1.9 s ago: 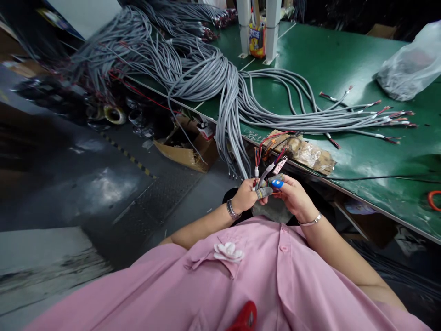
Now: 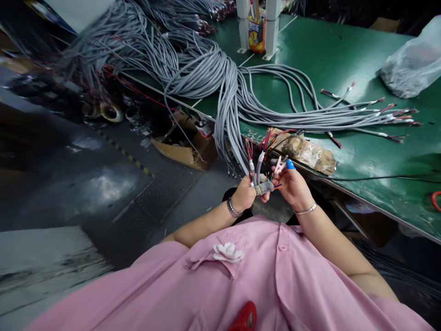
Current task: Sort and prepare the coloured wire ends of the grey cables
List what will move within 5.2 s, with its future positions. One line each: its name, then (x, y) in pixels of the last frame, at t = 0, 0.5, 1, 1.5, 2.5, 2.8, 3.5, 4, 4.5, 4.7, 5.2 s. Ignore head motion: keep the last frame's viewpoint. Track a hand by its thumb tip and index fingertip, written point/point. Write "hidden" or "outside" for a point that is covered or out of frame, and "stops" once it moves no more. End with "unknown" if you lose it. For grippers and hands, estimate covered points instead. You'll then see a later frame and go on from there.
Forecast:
grey cables with coloured wire ends: (257, 178) (260, 177) (256, 181) (266, 185) (252, 180) (253, 181) (258, 182) (255, 181) (256, 176) (258, 174) (262, 175)
left hand: (273, 185)/(269, 191) (277, 179)/(272, 186) (273, 187)/(267, 193) (276, 195)/(269, 198) (267, 182)/(266, 188) (269, 184)/(266, 192) (272, 189)/(267, 198) (271, 187)/(266, 196) (271, 181)/(271, 188) (274, 181)/(272, 186) (278, 182)/(274, 189)
right hand: (291, 159)/(279, 167) (288, 157)/(277, 166) (286, 171)/(276, 177) (276, 185)/(273, 185) (273, 182)/(275, 185) (272, 181)/(270, 182) (270, 181)/(267, 183) (273, 181)/(272, 182) (291, 159)/(279, 167) (289, 158)/(277, 166) (293, 156)/(278, 167)

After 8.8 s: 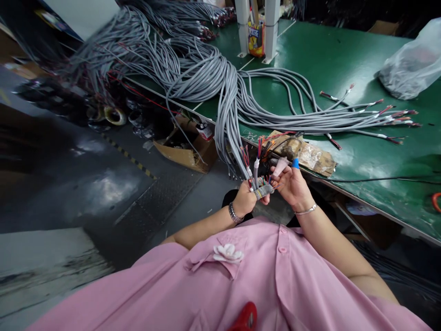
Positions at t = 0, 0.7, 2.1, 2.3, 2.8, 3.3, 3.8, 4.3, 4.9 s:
right hand: (294, 159)/(278, 165) (287, 158)/(278, 164) (271, 185)/(272, 186) (271, 184)/(273, 185) (283, 164)/(275, 173) (288, 158)/(278, 165) (291, 157)/(278, 165) (295, 160)/(278, 166) (287, 160)/(278, 165)

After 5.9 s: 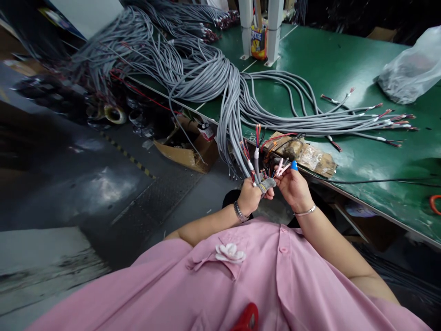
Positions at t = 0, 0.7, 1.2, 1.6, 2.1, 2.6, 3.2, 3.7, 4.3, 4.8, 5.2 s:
grey cables with coloured wire ends: (257, 177) (258, 178) (255, 187) (271, 194) (261, 191) (264, 190) (263, 191) (260, 188) (259, 187) (256, 186) (255, 185)
left hand: (274, 179)/(272, 186) (275, 181)/(273, 188) (272, 190)/(278, 191) (278, 202)/(278, 206) (250, 180)/(259, 179) (277, 194)/(275, 190) (275, 198)/(269, 199) (276, 196)/(267, 197) (272, 192)/(267, 195) (269, 188)/(267, 192) (268, 187)/(267, 191)
right hand: (292, 161)/(283, 167) (295, 160)/(281, 166) (295, 172)/(286, 175) (279, 201)/(279, 189) (299, 190)/(297, 186) (266, 207)/(267, 204) (272, 191)/(273, 190) (271, 189)/(272, 189) stops

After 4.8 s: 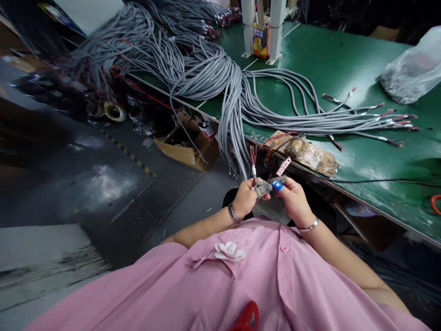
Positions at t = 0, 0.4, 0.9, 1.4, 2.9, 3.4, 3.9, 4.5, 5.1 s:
right hand: (274, 183)/(273, 184) (274, 184)/(275, 185) (270, 185)/(270, 182) (273, 184)/(271, 184) (274, 183)/(273, 183) (274, 186)/(275, 186) (272, 189)/(273, 190) (279, 185)/(274, 186) (294, 160)/(284, 169)

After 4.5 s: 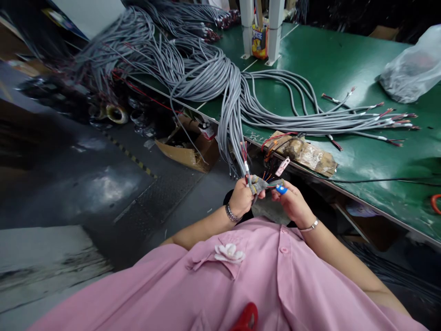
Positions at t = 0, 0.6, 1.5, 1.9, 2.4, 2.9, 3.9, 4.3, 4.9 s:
grey cables with coloured wire ends: (254, 185) (260, 179) (261, 181) (260, 180) (263, 180) (259, 181) (257, 181) (256, 182) (260, 181)
left hand: (267, 182)/(263, 189) (276, 181)/(272, 188) (279, 185)/(272, 193) (276, 181)/(272, 187) (277, 181)/(274, 188) (275, 182)/(271, 188) (273, 181)/(270, 188) (271, 180)/(270, 185) (277, 178)/(273, 187)
right hand: (278, 185)/(274, 187) (293, 160)/(283, 170) (298, 160)/(279, 168) (291, 162)/(282, 169) (293, 157)/(280, 165) (291, 161)/(281, 166) (291, 159)/(280, 166) stops

